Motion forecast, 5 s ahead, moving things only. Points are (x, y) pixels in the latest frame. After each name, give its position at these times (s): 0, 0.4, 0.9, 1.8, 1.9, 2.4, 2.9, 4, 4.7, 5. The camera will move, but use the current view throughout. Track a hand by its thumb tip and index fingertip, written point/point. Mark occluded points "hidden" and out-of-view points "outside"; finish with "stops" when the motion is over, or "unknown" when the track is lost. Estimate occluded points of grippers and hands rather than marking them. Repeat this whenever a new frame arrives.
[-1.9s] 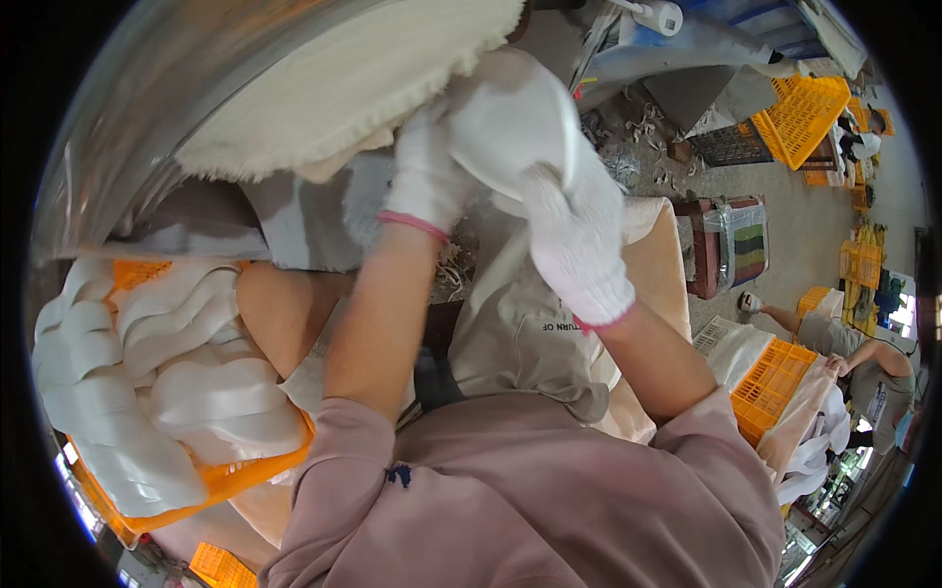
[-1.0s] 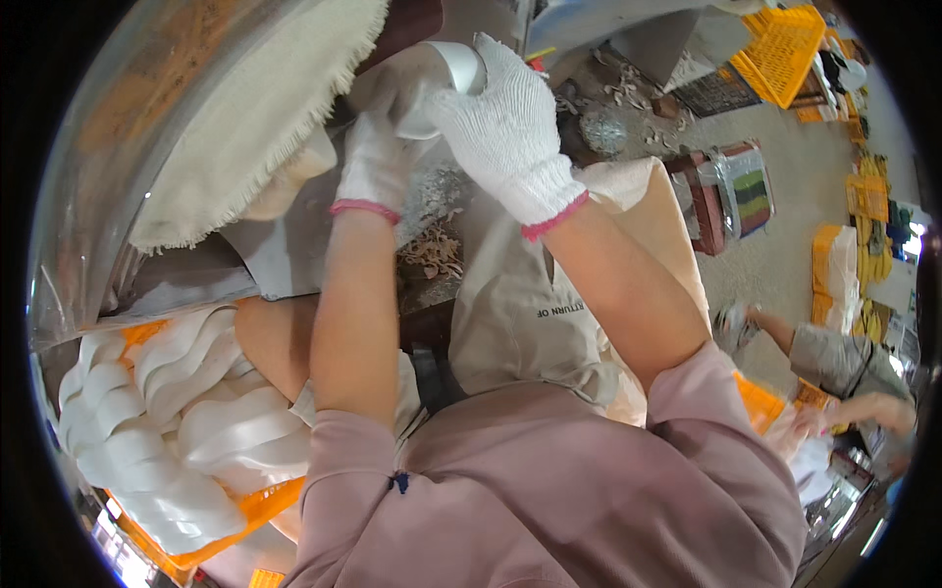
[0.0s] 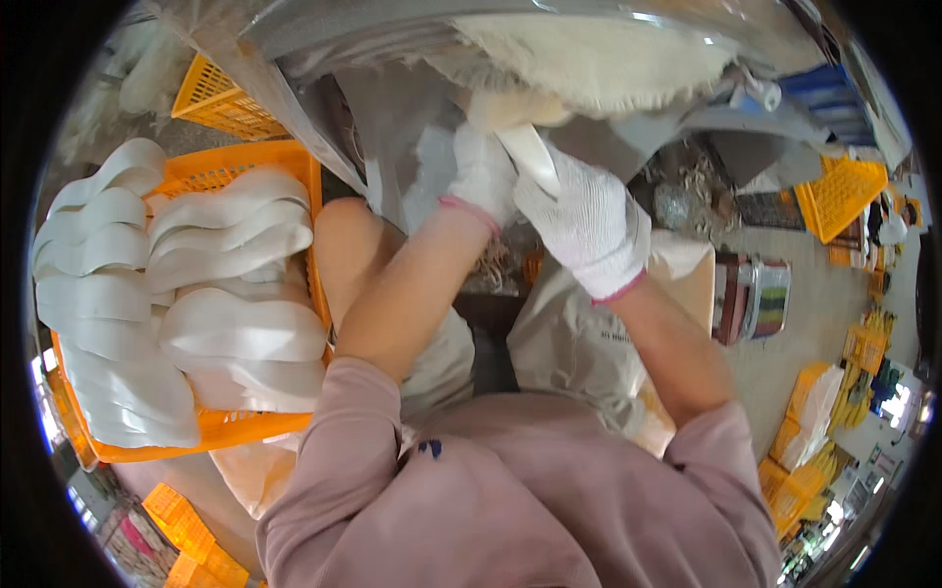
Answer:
white shoe sole: (530, 156) (522, 148) (528, 204) (505, 156) (501, 161) (532, 232) (593, 235) hidden hidden hidden
white shoe sole: (243, 326) (243, 326) (243, 326) (243, 326) (243, 326) (243, 326) (243, 326) (475, 305) (588, 129) (505, 218)
left hand: (480, 112)/(504, 105) (493, 116)/(533, 124) (462, 99)/(521, 115) (470, 127)/(497, 113) (464, 141)/(503, 130) (486, 134)/(507, 133) (494, 183)/(500, 179) (347, 358)/(332, 316) (543, 99)/(545, 109) (540, 198)/(539, 178)
right hand: (528, 203)/(537, 168) (489, 168)/(513, 167) (481, 216)/(467, 155) (465, 170)/(508, 142) (483, 219)/(518, 179) (543, 297)/(550, 267) (665, 307)/(663, 275) (567, 322)/(576, 261) (653, 196)/(657, 169) (600, 119)/(616, 114)

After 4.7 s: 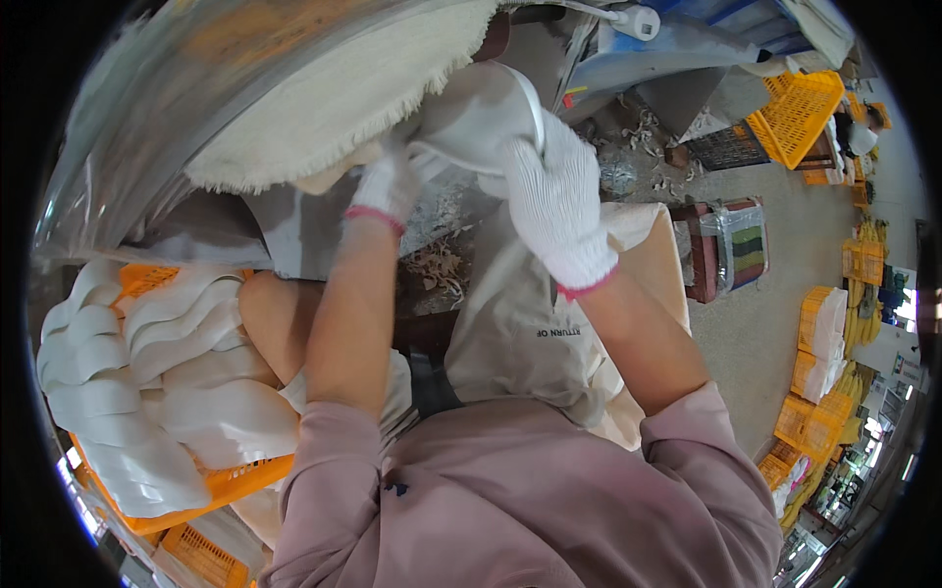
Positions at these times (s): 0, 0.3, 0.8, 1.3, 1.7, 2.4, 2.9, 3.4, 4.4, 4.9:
white shoe sole: (474, 125) (422, 230) (449, 105) (493, 160) (418, 186) (436, 243) (410, 173) (412, 187) (605, 270) hidden
white shoe sole: (187, 340) (187, 340) (187, 340) (187, 340) (187, 340) (187, 340) (187, 340) (187, 340) (187, 340) (207, 323)
left hand: (416, 113)/(428, 121) (425, 201)/(426, 184) (428, 99)/(424, 75) (469, 136)/(476, 131) (338, 149)/(370, 132) (333, 140)/(396, 132) (343, 145)/(376, 130) (385, 163)/(402, 153) (293, 316)/(279, 301) (217, 332)/(210, 307)
right hand: (513, 161)/(514, 135) (451, 113)/(475, 102) (484, 114)/(522, 74) (494, 227)/(482, 173) (399, 251)/(395, 212) (371, 284)/(371, 232) (373, 239)/(384, 189) (379, 261)/(394, 208) (628, 340)/(641, 301) (580, 312)/(579, 286)

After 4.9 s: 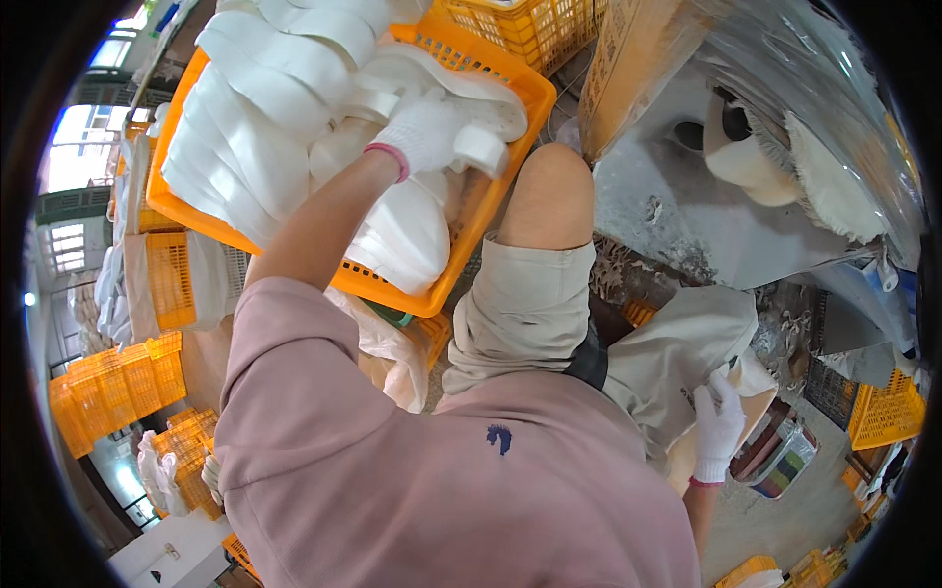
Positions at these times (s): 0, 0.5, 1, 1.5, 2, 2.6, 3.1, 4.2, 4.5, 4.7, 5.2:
white shoe sole: (442, 129) (411, 177) (451, 196) (809, 283) (757, 272) (732, 214) (738, 226) (708, 225) (715, 201) (719, 185) (708, 180)
left hand: (441, 145)/(454, 122) (418, 176)/(449, 149) (487, 238)/(493, 185) (774, 218)/(783, 227) (746, 239)/(746, 231) (693, 193)/(683, 184) (702, 175)/(707, 193) (704, 146)/(734, 181) (697, 136)/(724, 157) (699, 145)/(715, 152) (691, 170)/(701, 177)
right hand: (702, 396)/(715, 378) (532, 247)/(532, 196) (622, 274)/(631, 232) (778, 334)/(788, 321) (773, 254)/(781, 239) (770, 200)/(775, 199) (704, 282)/(700, 274) (660, 261)/(691, 229) (684, 233)/(711, 208) (687, 217)/(722, 194) (688, 194)/(717, 188)

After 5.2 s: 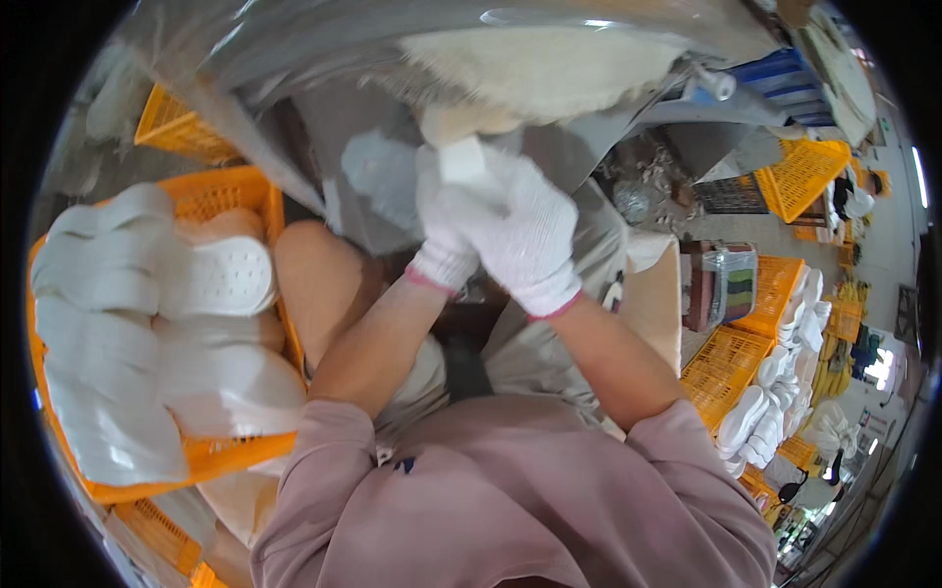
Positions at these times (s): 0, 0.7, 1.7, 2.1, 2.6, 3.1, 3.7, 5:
white shoe sole: (465, 165) (484, 172) (516, 185) hidden hidden hidden hidden hidden
white shoe sole: (206, 278) (206, 278) (206, 278) (223, 278) (215, 282) (368, 347) (559, 134) (580, 173)
left hand: (455, 152)/(471, 147) (435, 109)/(513, 112) (433, 140)/(455, 139) (266, 277)/(248, 212) (242, 309)/(192, 235) (303, 341)/(307, 289) (491, 101)/(500, 103) (549, 129)/(536, 127)
right hand: (453, 197)/(481, 162) (481, 221)/(489, 175) (526, 227)/(519, 188) (636, 357)/(648, 338) (297, 327)/(269, 280) (505, 335)/(514, 274) (594, 178)/(596, 163) (570, 184)/(578, 126)

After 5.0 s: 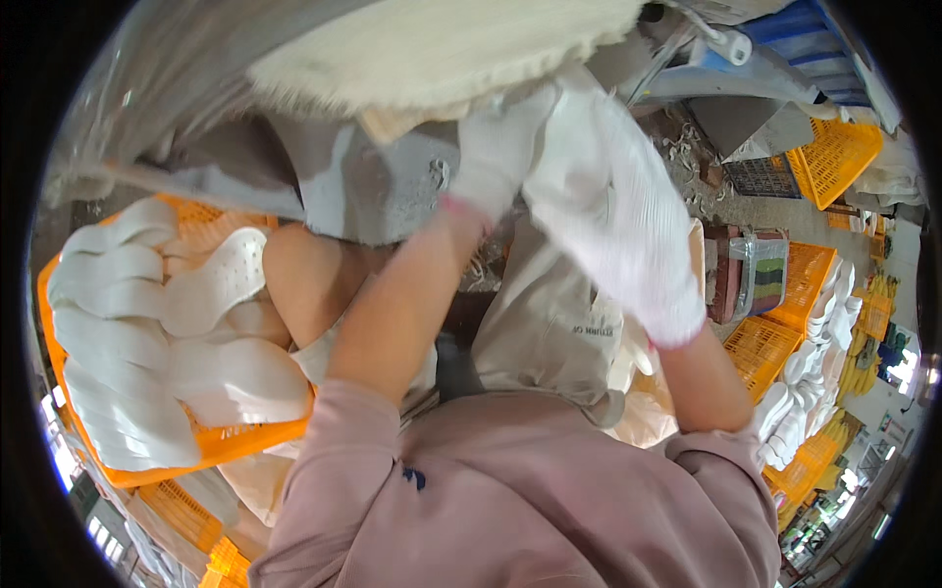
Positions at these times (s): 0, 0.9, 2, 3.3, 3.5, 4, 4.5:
white shoe sole: (571, 154) (470, 134) (462, 159) (514, 207) (525, 223) (527, 205) hidden
white shoe sole: (213, 282) (213, 282) (213, 282) (213, 282) (213, 282) (213, 282) (235, 278)
left hand: (542, 107)/(531, 105) (480, 132)/(489, 116) (404, 109)/(438, 112) (419, 120)/(459, 110) (418, 126)/(456, 118) (447, 123)/(480, 120) (253, 249)/(245, 217)
right hand: (558, 167)/(565, 102) (437, 166)/(452, 141) (416, 205)/(450, 163) (546, 291)/(541, 249) (544, 291)/(545, 250) (556, 318)/(558, 265) (658, 356)/(662, 334)

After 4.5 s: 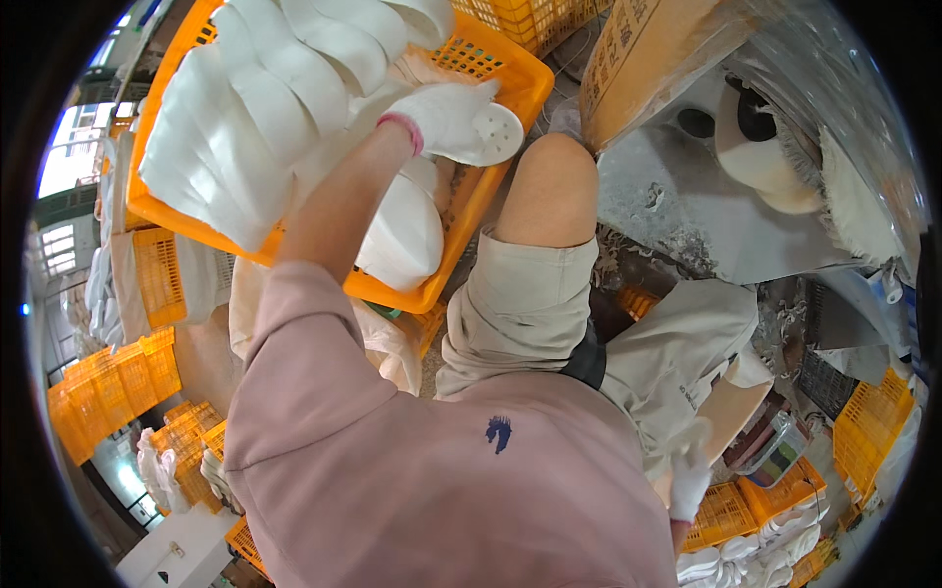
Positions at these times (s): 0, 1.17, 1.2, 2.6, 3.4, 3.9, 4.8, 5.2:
white shoe sole: (456, 132) (753, 252) (754, 264) (749, 215) (726, 246) (734, 201) (733, 208) (722, 297)
left hand: (485, 124)/(496, 93) (703, 207)/(696, 191) (709, 221)/(703, 207) (700, 143)/(726, 162) (690, 142)/(724, 195) (695, 144)/(721, 156) (701, 120)/(724, 142) (696, 181)/(729, 205)
right hand: (684, 454)/(696, 440) (805, 219)/(795, 220) (803, 222)/(795, 219) (708, 255)/(731, 222) (672, 280)/(716, 231) (692, 226)/(731, 217) (700, 253)/(711, 247) (687, 394)/(692, 375)

